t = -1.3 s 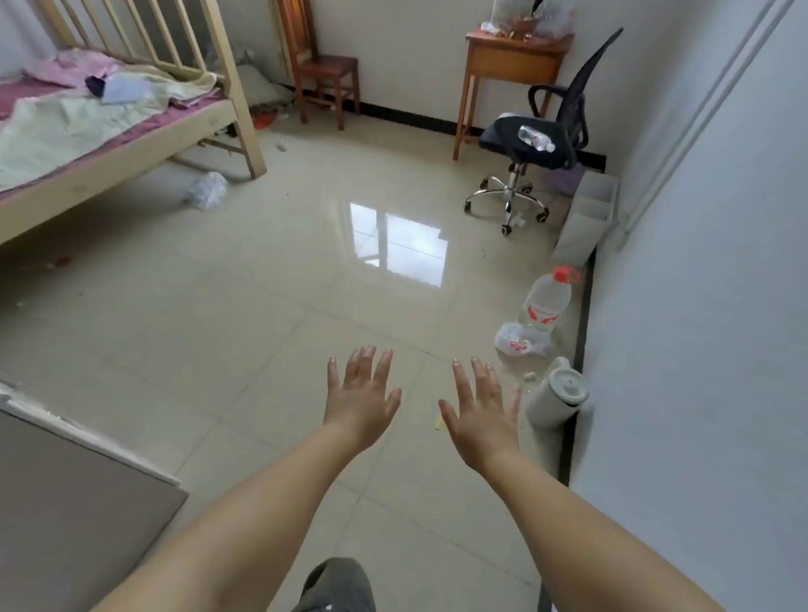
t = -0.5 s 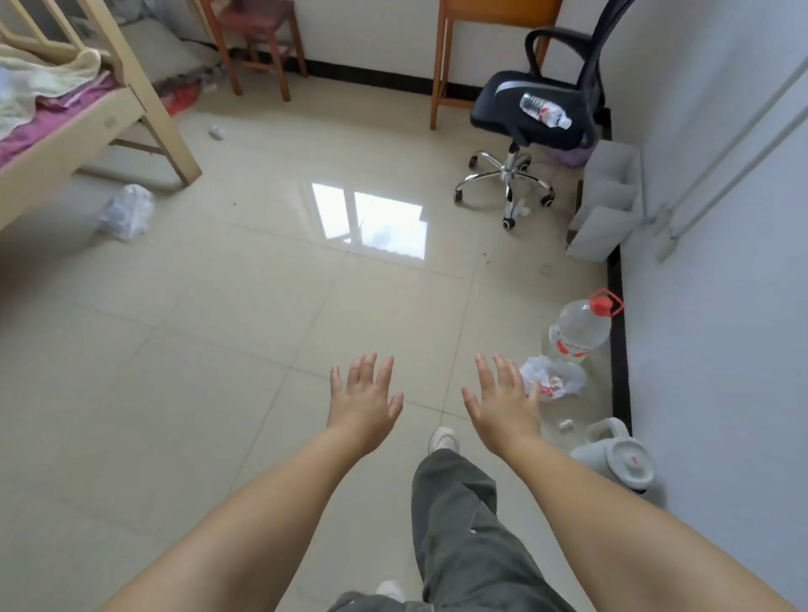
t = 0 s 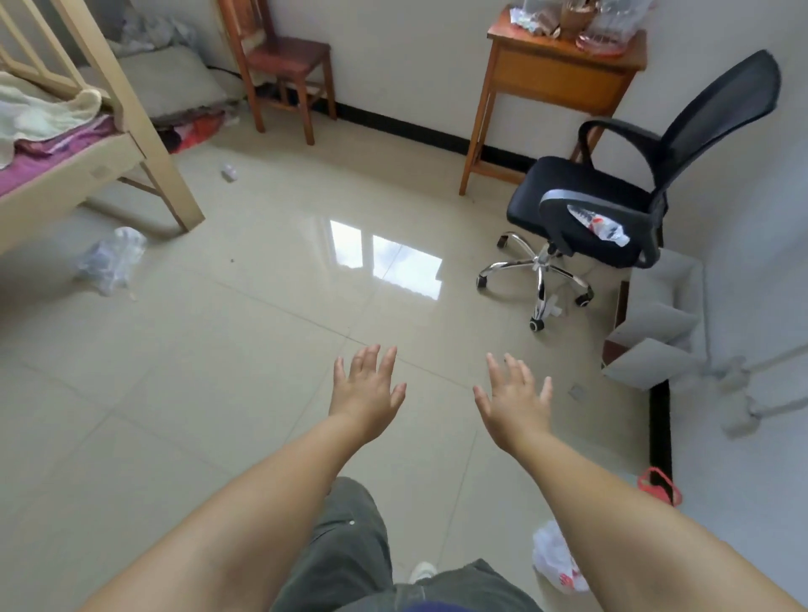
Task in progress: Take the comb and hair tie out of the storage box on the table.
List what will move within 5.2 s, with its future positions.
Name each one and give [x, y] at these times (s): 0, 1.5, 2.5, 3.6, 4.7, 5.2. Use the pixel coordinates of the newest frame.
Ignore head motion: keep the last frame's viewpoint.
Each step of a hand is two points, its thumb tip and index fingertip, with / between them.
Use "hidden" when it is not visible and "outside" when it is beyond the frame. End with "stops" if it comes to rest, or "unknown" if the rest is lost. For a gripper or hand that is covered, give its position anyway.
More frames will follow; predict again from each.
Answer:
translucent plastic storage box drawer: hidden outside outside [556, 2] stops
left hand: [400, 378]/[388, 342] [493, 23]/[495, 13] outside outside outside outside
right hand: [479, 384]/[491, 353] [528, 31]/[539, 25] outside outside outside outside

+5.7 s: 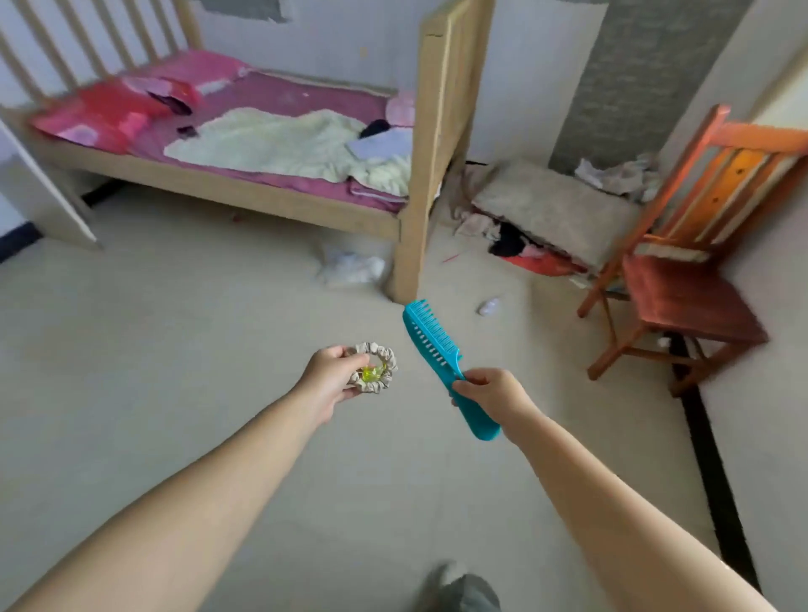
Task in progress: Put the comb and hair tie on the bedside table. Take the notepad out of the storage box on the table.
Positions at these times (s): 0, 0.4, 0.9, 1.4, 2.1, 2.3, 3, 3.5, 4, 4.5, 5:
teal wide-tooth comb: [449, 370] [255, 275] [74, 207] outside outside outside outside outside outside hidden hidden
teal thin tail comb: [448, 356] [249, 265] hidden hidden hidden hidden outside outside outside hidden hidden
beige and yellow hair tie: [371, 367] [194, 291] [24, 237] outside outside outside outside outside outside hidden hidden
left hand: [369, 355]/[370, 353] [195, 286]/[185, 288] [13, 233]/[15, 237] outside outside outside outside outside outside outside outside
right hand: [458, 387]/[449, 387] [266, 286]/[266, 291] [85, 210]/[86, 217] outside/[3, 160] outside outside outside outside outside outside outside

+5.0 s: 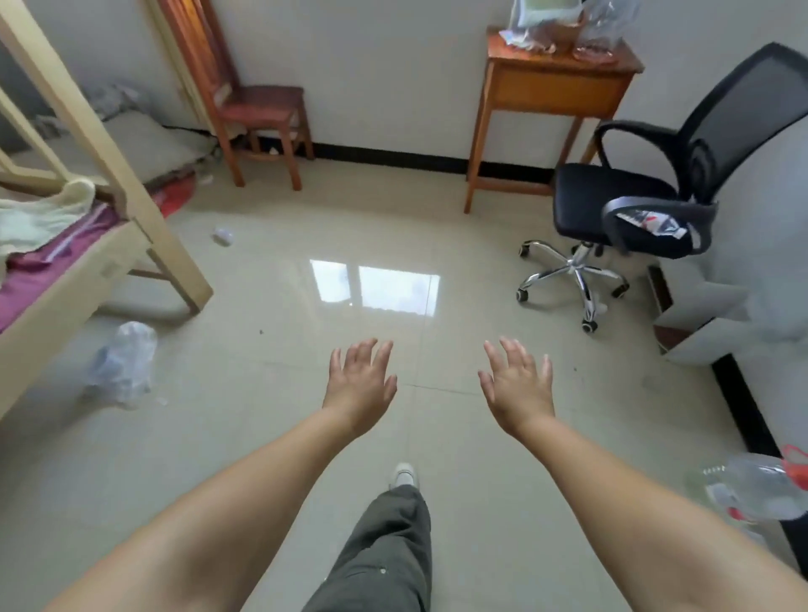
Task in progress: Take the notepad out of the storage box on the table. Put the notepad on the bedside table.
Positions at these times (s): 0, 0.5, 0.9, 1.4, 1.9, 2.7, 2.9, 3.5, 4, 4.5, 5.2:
green cartoon notepad: [548, 6] [548, 6] [548, 6] [548, 6] [541, 10] outside outside [550, 2] outside [472, 3] [460, 113]
translucent plastic storage box drawer: [548, 11] [548, 11] [548, 11] [548, 11] [548, 11] outside outside outside outside outside hidden
left hand: [391, 373]/[385, 339] [488, 179]/[489, 162] [495, 93]/[495, 81] [509, 27]/[510, 17] [527, 20]/[523, 12] outside outside outside outside outside [480, 104]/[477, 104]
right hand: [485, 370]/[488, 342] [545, 196]/[553, 184] [548, 100]/[552, 93] [547, 32]/[553, 29] [561, 2]/outside outside outside outside outside outside [455, 88]/[453, 90]

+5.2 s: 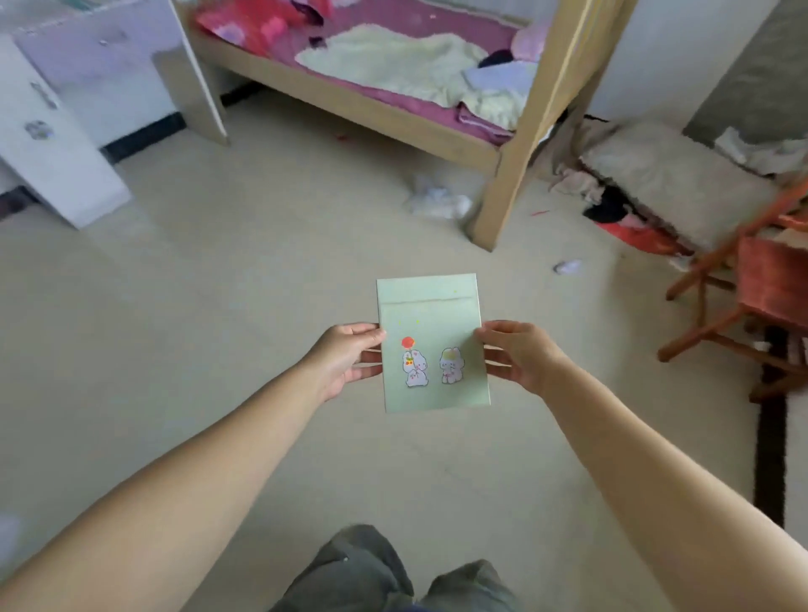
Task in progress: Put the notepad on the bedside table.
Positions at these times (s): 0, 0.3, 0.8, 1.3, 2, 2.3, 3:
green cartoon notepad: [433, 342] [246, 288] [115, 144] [8, 61] outside outside outside
left hand: [386, 333]/[392, 333] [218, 304]/[224, 301] [103, 180]/[113, 182] [3, 95]/[9, 95] outside outside outside
right hand: [475, 333]/[471, 330] [298, 277]/[295, 276] [162, 150]/[158, 149] [59, 77]/[57, 79] [21, 6]/[18, 5] [14, 5]/[12, 7] [23, 16]/[30, 19]

